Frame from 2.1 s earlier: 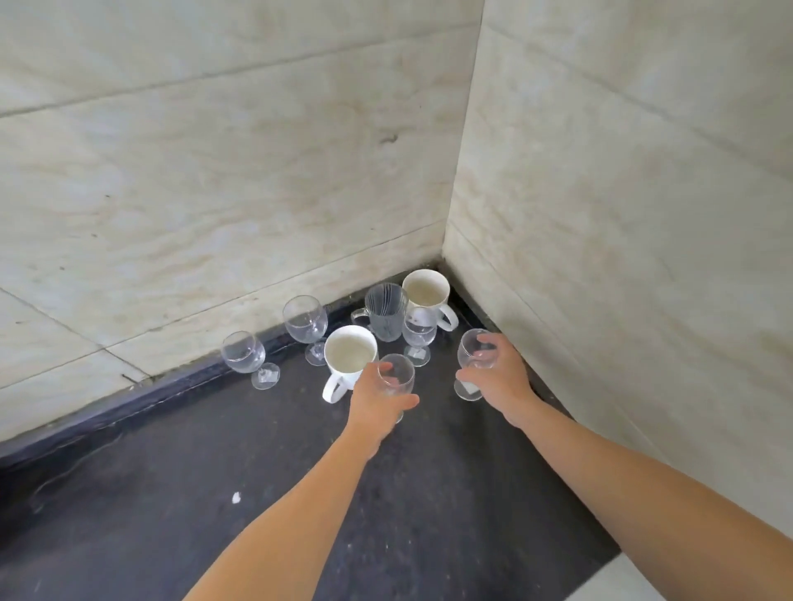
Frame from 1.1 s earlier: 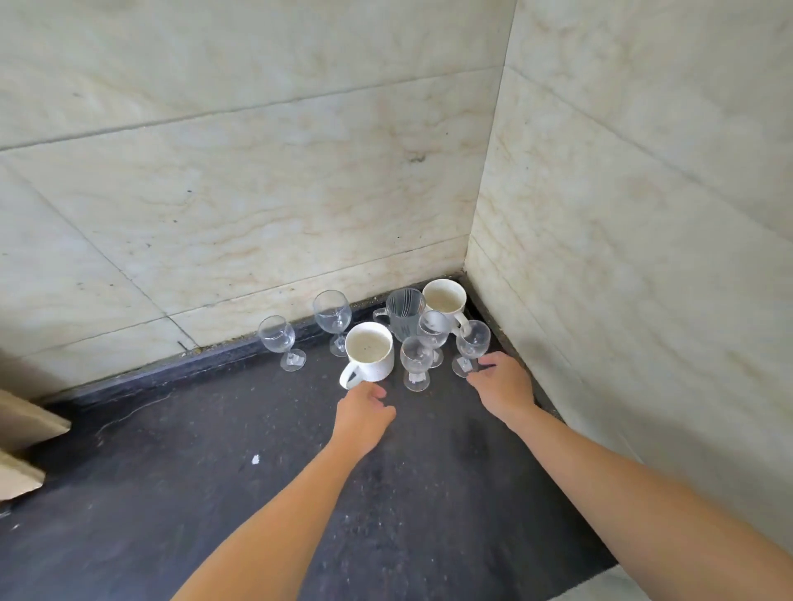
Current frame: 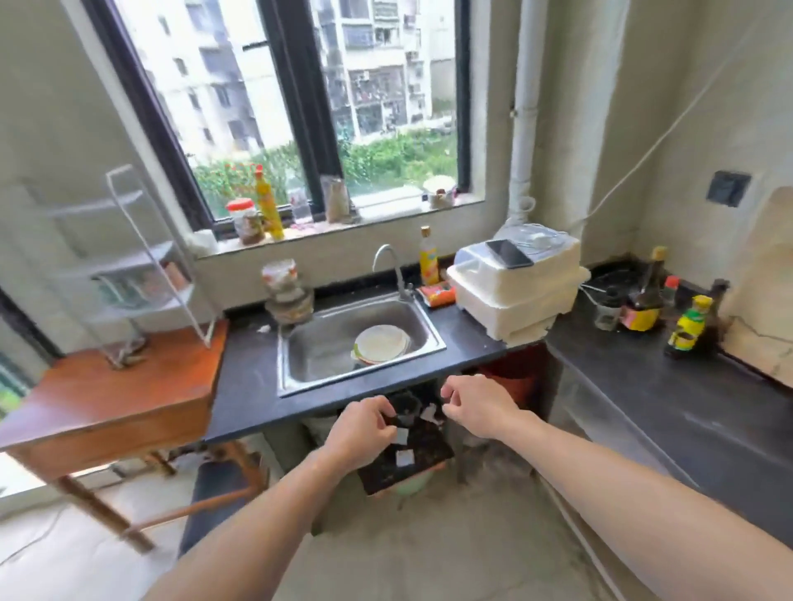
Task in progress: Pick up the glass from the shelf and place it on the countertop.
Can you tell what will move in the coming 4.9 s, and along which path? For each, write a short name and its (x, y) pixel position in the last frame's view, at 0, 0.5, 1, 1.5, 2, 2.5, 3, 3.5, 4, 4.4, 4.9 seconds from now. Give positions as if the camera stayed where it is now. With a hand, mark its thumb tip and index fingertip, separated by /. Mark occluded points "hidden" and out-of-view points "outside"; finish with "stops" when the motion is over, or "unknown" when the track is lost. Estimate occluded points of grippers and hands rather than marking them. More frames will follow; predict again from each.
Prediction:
smooth clear glass mug: hidden (123, 293) (123, 293) (123, 293) (123, 293) (113, 297) (102, 322) (196, 322) (389, 392) (601, 449) outside
patterned clear glass mug: hidden (151, 291) (151, 291) (151, 291) (151, 291) (145, 294) (149, 319) (247, 334) (437, 428) (697, 555) outside
left hand: (393, 425)/(395, 416) (173, 398)/(169, 395) (104, 338)/(101, 336) (58, 324)/(57, 324) (80, 289)/(86, 291) (91, 290)/(93, 298) (82, 318)/(70, 326) (174, 320)/(162, 324) (366, 376)/(350, 385) (580, 421)/(556, 426) outside
right hand: (443, 405)/(440, 397) (216, 365)/(215, 359) (152, 313)/(152, 311) (120, 302)/(129, 291) (132, 284)/(147, 287) (139, 288)/(132, 298) (147, 312)/(133, 320) (242, 330)/(228, 339) (440, 434)/(416, 445) (716, 580)/(676, 580) outside

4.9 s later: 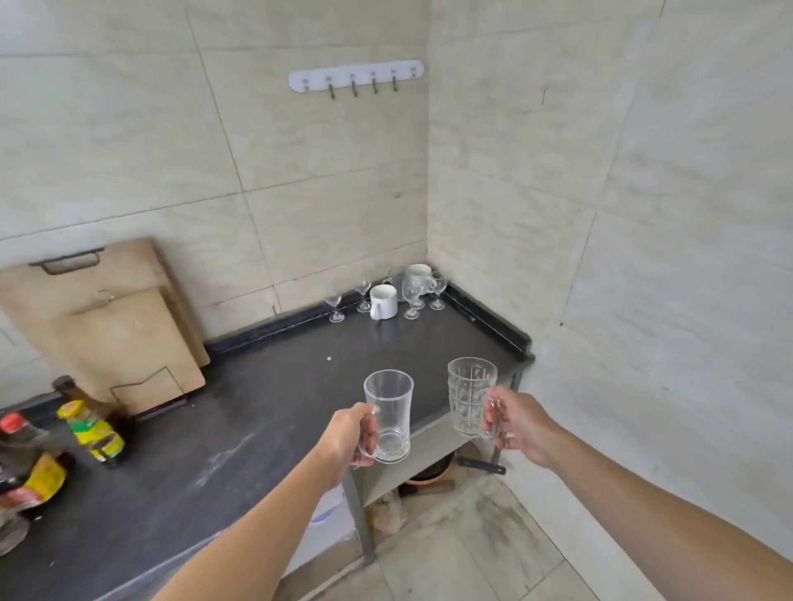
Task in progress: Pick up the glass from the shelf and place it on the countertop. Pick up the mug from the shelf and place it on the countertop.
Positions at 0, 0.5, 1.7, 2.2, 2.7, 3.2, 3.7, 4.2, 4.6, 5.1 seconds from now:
smooth clear glass mug: (389, 415) (427, 322) (432, 303) stops
patterned clear glass mug: (472, 397) (481, 304) (459, 303) stops
left hand: (368, 410)/(371, 433) (417, 313)/(423, 323) (420, 305)/(423, 305) (406, 308)/(409, 313) (341, 411)/(343, 415) outside unknown
right hand: (489, 398)/(491, 416) (491, 301)/(491, 308) (463, 308)/(459, 312) (452, 298)/(454, 301) (382, 361)/(374, 362) outside unknown

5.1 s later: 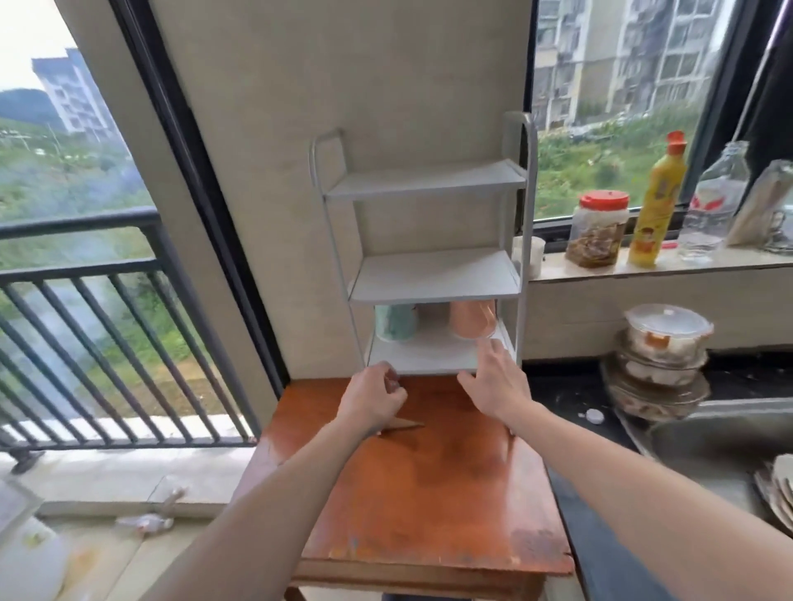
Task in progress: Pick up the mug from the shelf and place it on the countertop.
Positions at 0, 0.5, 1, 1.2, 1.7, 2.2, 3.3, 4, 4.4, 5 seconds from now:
mint green mug: (396, 321) (400, 320) (403, 337) (404, 347) (512, 454) outside hidden hidden hidden hidden
salmon pink mug: (471, 318) (469, 319) (469, 335) (470, 347) (616, 473) hidden hidden hidden hidden hidden
left hand: (402, 389)/(399, 384) (400, 325)/(386, 311) (397, 338)/(395, 335) (388, 350)/(390, 348) (475, 425)/(488, 441) outside unknown
right hand: (464, 367)/(477, 335) (482, 319)/(485, 316) (477, 325)/(474, 343) (481, 346)/(484, 364) (675, 462)/(676, 490) unknown

